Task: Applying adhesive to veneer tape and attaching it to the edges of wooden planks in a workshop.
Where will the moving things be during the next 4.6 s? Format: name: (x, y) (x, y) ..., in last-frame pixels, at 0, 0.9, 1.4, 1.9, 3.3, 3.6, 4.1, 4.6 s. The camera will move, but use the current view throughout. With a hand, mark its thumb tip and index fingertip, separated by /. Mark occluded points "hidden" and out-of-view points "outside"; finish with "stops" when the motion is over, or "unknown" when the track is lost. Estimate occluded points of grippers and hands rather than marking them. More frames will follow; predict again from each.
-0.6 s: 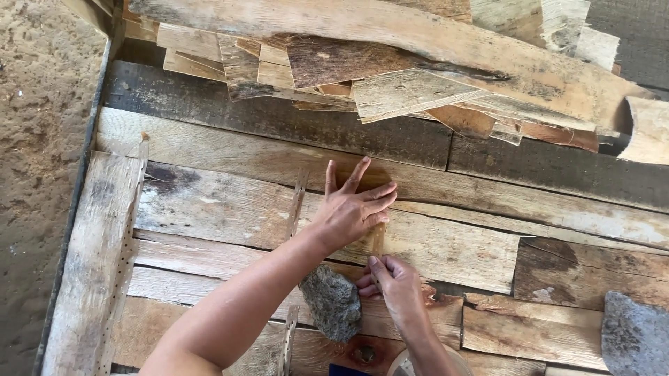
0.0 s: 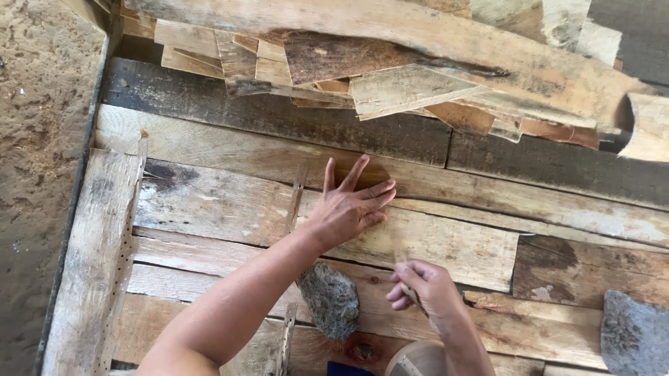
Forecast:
perforated brown veneer tape strip: (406, 282) (483, 285) (477, 294) (562, 275) (556, 266) (553, 266) (557, 268) (549, 288)
left hand: (386, 217)/(397, 187) (449, 207)/(474, 183) (477, 215)/(470, 222) (575, 243)/(574, 249) (557, 226)/(565, 226) (564, 238)/(561, 221) (566, 259)/(564, 221) (572, 259)/(575, 214)
right hand: (397, 271)/(389, 282) (482, 304)/(465, 302) (486, 291)/(469, 286) (549, 301)/(533, 295) (561, 282)/(552, 286) (558, 279)/(548, 286) (560, 278)/(548, 286) (540, 295)/(532, 307)

